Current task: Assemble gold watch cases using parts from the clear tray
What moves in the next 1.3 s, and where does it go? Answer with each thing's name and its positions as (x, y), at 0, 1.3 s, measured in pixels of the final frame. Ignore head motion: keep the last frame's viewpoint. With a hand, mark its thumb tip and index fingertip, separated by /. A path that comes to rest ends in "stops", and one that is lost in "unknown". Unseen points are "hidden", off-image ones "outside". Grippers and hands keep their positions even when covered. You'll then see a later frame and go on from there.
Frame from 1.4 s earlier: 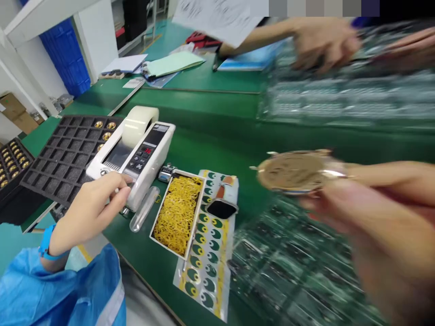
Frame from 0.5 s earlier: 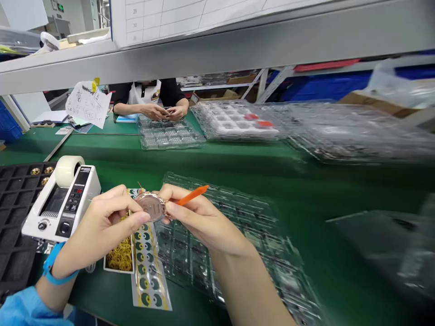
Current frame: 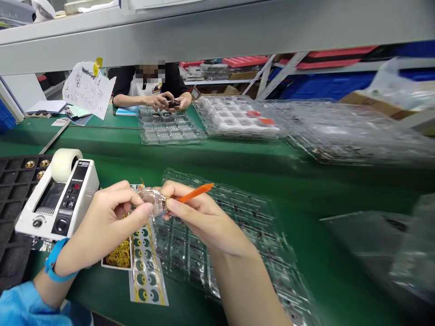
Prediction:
orange plastic stick: (194, 193) (140, 171)
gold watch case: (152, 201) (138, 177)
left hand: (149, 204)/(140, 223) (13, 206)/(18, 202)
right hand: (165, 198)/(164, 214) (138, 180)/(139, 185)

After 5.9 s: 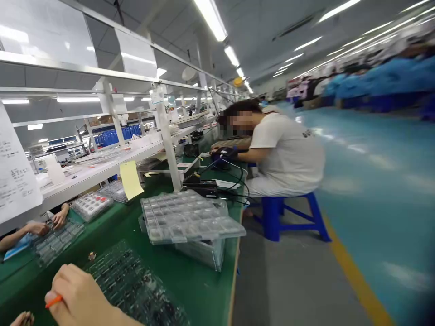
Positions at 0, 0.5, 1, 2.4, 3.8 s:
orange plastic stick: (54, 301) (78, 277) (68, 309) (59, 316) (65, 275)
gold watch case: hidden outside outside (30, 319) outside
right hand: (46, 296)/(54, 304) (71, 261)/(63, 288) (58, 315)/outside (57, 325)/(36, 317) (52, 281)/(53, 302)

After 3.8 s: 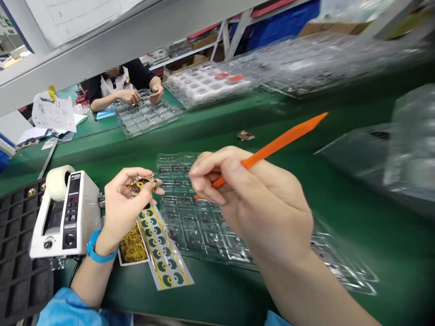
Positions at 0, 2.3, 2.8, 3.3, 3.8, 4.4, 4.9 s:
orange plastic stick: (262, 155) (285, 251) (260, 206) (198, 167) (197, 162) (180, 177) (164, 167)
gold watch case: (143, 186) hidden (117, 178) (138, 177) (147, 178) (141, 180) (137, 179)
small grey watch module: hidden (281, 242) (219, 191) (146, 175) (148, 180) hidden hidden
right hand: (220, 155)/(194, 179) (301, 251)/(277, 245) (225, 204)/(219, 209) (154, 172)/(155, 182) (151, 175)/(155, 186) (150, 178)/(150, 189) (145, 170)/(148, 180)

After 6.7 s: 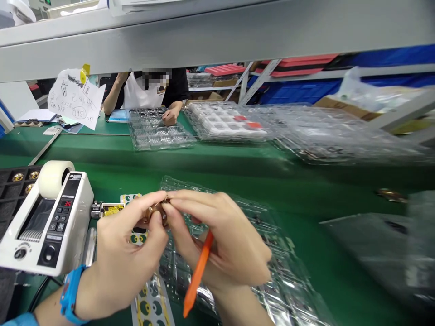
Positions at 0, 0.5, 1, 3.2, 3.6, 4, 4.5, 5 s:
orange plastic stick: (200, 268) (200, 263) (250, 256) hidden (207, 268) (201, 224) (210, 234) (206, 233)
gold watch case: (156, 212) (154, 206) (143, 207) hidden (151, 223) (145, 235) (153, 238) (151, 236)
left hand: (159, 214)/(173, 195) (159, 206)/(161, 202) (153, 205)/(150, 207) (22, 280)/(38, 291) (46, 301)/(48, 315) (132, 259)/(119, 287) (143, 240)/(130, 260) (140, 234)/(127, 254)
right hand: (168, 204)/(164, 210) (166, 201)/(163, 207) (178, 207)/(170, 202) unknown

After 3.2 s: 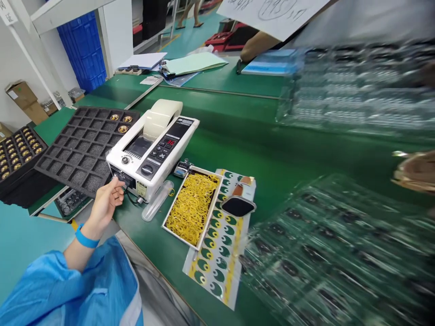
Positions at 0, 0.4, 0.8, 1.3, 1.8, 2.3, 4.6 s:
gold watch case: hidden (364, 177) (378, 163) (379, 183) (374, 181) (343, 179) hidden
left hand: (119, 175)/(123, 190) (140, 192)/(140, 200) unknown

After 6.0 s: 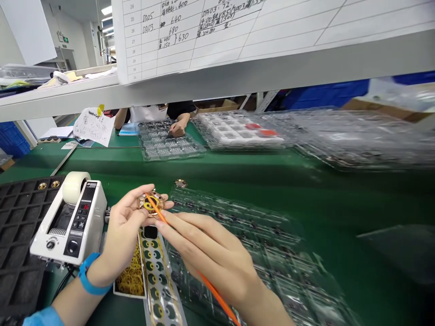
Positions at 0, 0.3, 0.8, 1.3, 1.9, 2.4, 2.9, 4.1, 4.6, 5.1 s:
orange plastic stick: (192, 263) (313, 256) (194, 252) (213, 231) (159, 211) outside hidden (240, 225) (220, 238) (200, 228)
gold watch case: (151, 203) (148, 211) (157, 215) (165, 214) (114, 196) (123, 198) (148, 206) (170, 215) (166, 213) (162, 215)
small grey watch module: hidden hidden hidden hidden hidden outside hidden (173, 218) (168, 216) hidden
left hand: (152, 207)/(155, 188) (161, 208)/(157, 201) (162, 220)/(172, 203) (165, 226)/(177, 202) (125, 215)/(122, 184) (139, 221)/(140, 188) (163, 222)/(165, 199) (171, 230)/(178, 194) (173, 226)/(176, 199) (165, 217)/(169, 206)
right hand: (176, 235)/(149, 230) (264, 223)/(216, 214) (175, 216)/(170, 218) (179, 218)/(179, 229) (157, 219)/(154, 220) outside unknown

